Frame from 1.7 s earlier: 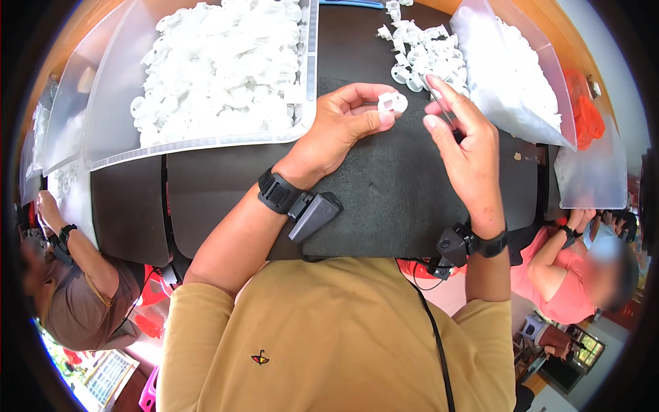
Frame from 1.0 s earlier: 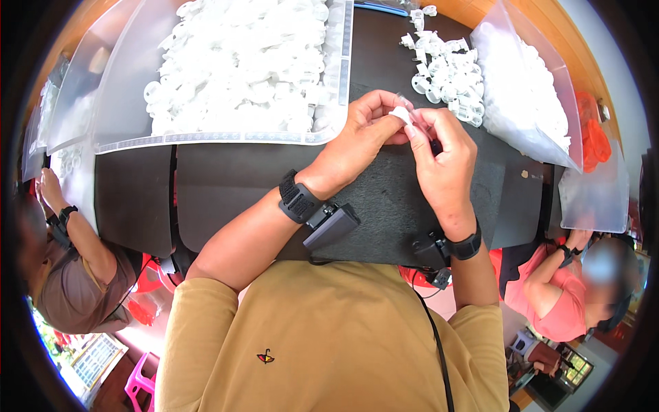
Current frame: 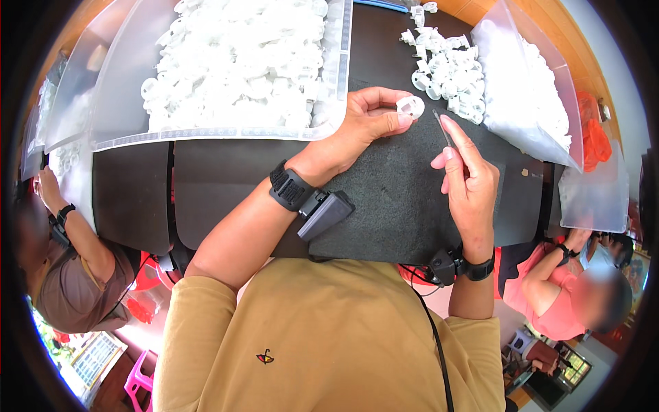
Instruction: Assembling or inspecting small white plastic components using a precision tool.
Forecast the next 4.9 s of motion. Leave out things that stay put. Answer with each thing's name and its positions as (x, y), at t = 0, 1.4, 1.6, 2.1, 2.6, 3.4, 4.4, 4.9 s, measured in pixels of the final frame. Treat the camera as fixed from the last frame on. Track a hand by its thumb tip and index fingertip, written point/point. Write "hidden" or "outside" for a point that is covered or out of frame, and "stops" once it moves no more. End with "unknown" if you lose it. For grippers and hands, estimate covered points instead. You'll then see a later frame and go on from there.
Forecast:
thin metal precision tool with dark blue handle: (447, 136) (424, 114) (422, 115) (424, 115) (425, 111) (434, 113) (450, 114) (450, 110)
small round white plastic component: (410, 107) (408, 107) (406, 108) (408, 109) (409, 105) (410, 108) (408, 104) (425, 119)
left hand: (407, 115)/(410, 98) (407, 118)/(411, 98) (408, 120)/(410, 99) (407, 119)/(409, 100) (406, 115)/(411, 93) (408, 118)/(411, 97) (407, 112)/(411, 93) (419, 134)/(425, 110)
right hand: (447, 152)/(439, 125) (452, 147)/(435, 115) (450, 149)/(435, 118) (457, 147)/(442, 117) (459, 145)/(437, 111) (467, 152)/(448, 116) (459, 134)/(450, 99) (434, 124)/(431, 115)

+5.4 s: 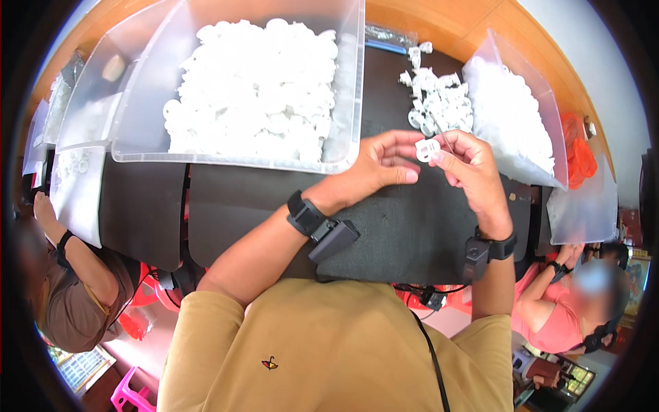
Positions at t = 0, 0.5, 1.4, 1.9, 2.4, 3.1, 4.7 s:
thin metal precision tool with dark blue handle: (445, 138) (426, 26) (443, 128) (442, 154) (438, 150) (447, 144) (441, 164)
small round white plastic component: (426, 47) (426, 47) (422, 134) (421, 158) (414, 157) stops
left hand: (415, 175)/(420, 142) (410, 177)/(418, 152) (404, 144)/(403, 121) (410, 165)/(412, 139) (407, 158)/(409, 138) (409, 161)/(410, 144) (410, 168)/(409, 143)
right hand: (437, 148)/(431, 143) (439, 34)/(428, 25) (423, 144)/(425, 126) (420, 172)/(422, 145) (420, 172)/(419, 142) (423, 155)/(420, 149) (423, 168)/(421, 155)

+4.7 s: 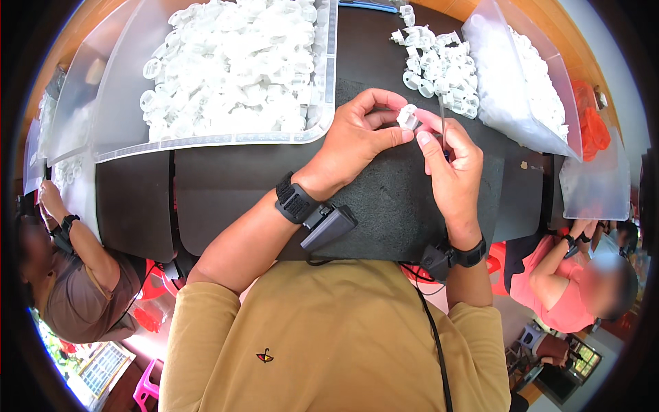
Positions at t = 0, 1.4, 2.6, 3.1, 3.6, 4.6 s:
thin metal precision tool with dark blue handle: (444, 128) (445, 124) (453, 125) (456, 125) (446, 137) (433, 141)

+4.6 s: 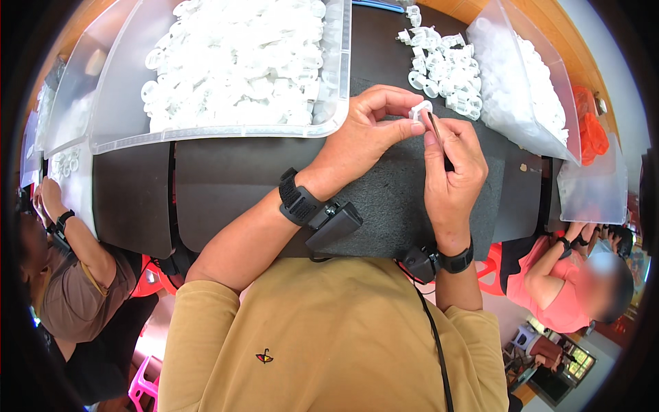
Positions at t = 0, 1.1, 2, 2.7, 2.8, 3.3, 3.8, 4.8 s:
thin metal precision tool with dark blue handle: (439, 140) (446, 134) (428, 145) (458, 113) (458, 113) (434, 131) (420, 122) (422, 119)
small round white plastic component: (420, 112) (418, 110) (418, 110) (417, 119) (413, 116) (404, 113) (408, 109) (409, 109)
left hand: (418, 127)/(420, 101) (411, 115)/(413, 96) (413, 119)/(415, 101) (414, 120)/(416, 104) (412, 122)/(415, 103) (403, 113)/(410, 99) (406, 114)/(408, 98) (409, 116)/(409, 97)
right hand: (432, 134)/(428, 110) (436, 131)/(433, 110) (430, 135)/(427, 119) (426, 125)/(423, 112) (423, 122)/(421, 111) (444, 150)/(433, 129) (442, 152)/(429, 123) (448, 155)/(434, 122)

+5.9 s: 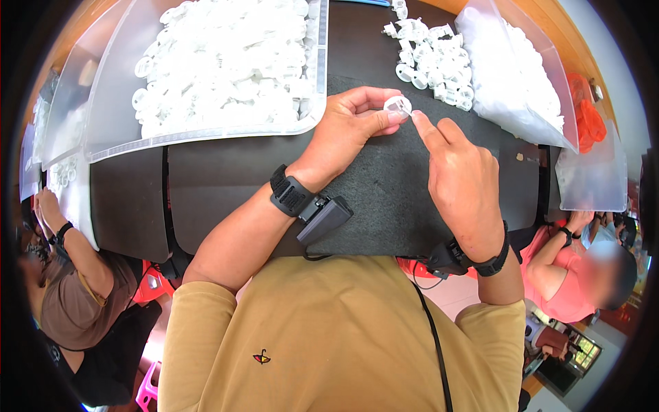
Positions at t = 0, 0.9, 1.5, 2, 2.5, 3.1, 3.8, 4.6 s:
thin metal precision tool with dark blue handle: (410, 114) (424, 122) (430, 97) (423, 116) (415, 117) (409, 118) (464, 133) (431, 106)
small round white plastic component: (397, 107) (398, 103) (408, 106) (402, 101) (403, 104) (404, 108) (409, 107) (409, 115)
left hand: (398, 114)/(399, 96) (398, 114)/(399, 95) (404, 121)/(405, 92) (394, 112)/(400, 87) (397, 115)/(403, 92) (397, 119)/(403, 96) (403, 114)/(412, 94) (406, 111)/(410, 107)
right hand: (439, 151)/(424, 116) (454, 154)/(441, 122) (418, 109)/(411, 103) (449, 153)/(434, 118) (444, 153)/(426, 117) (436, 154)/(420, 119) (443, 148)/(446, 104) (413, 125)/(411, 105)

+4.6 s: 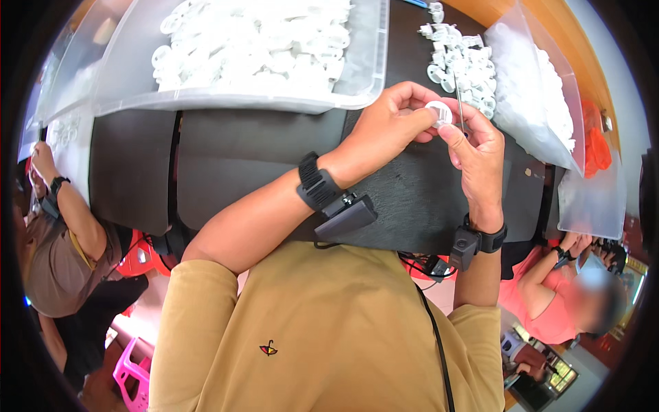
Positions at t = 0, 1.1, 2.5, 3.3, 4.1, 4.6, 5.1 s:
thin metal precision tool with dark blue handle: (460, 109) outside (461, 129) (475, 109) (474, 107) (475, 106) (472, 112)
small round white plastic component: hidden hidden (446, 126) (439, 113) (444, 120) stops
left hand: (437, 109)/(439, 106) (432, 146)/(444, 131) (436, 120)/(435, 102) (433, 123)/(436, 99) (440, 131)/(440, 111) (438, 121)/(440, 104) (437, 110)/(443, 108)
right hand: (442, 124)/(440, 105) outside (438, 131)/(444, 115) (448, 121)/(455, 112) (454, 117)/(452, 108) (458, 117)/(455, 110) (457, 127)/(457, 114)

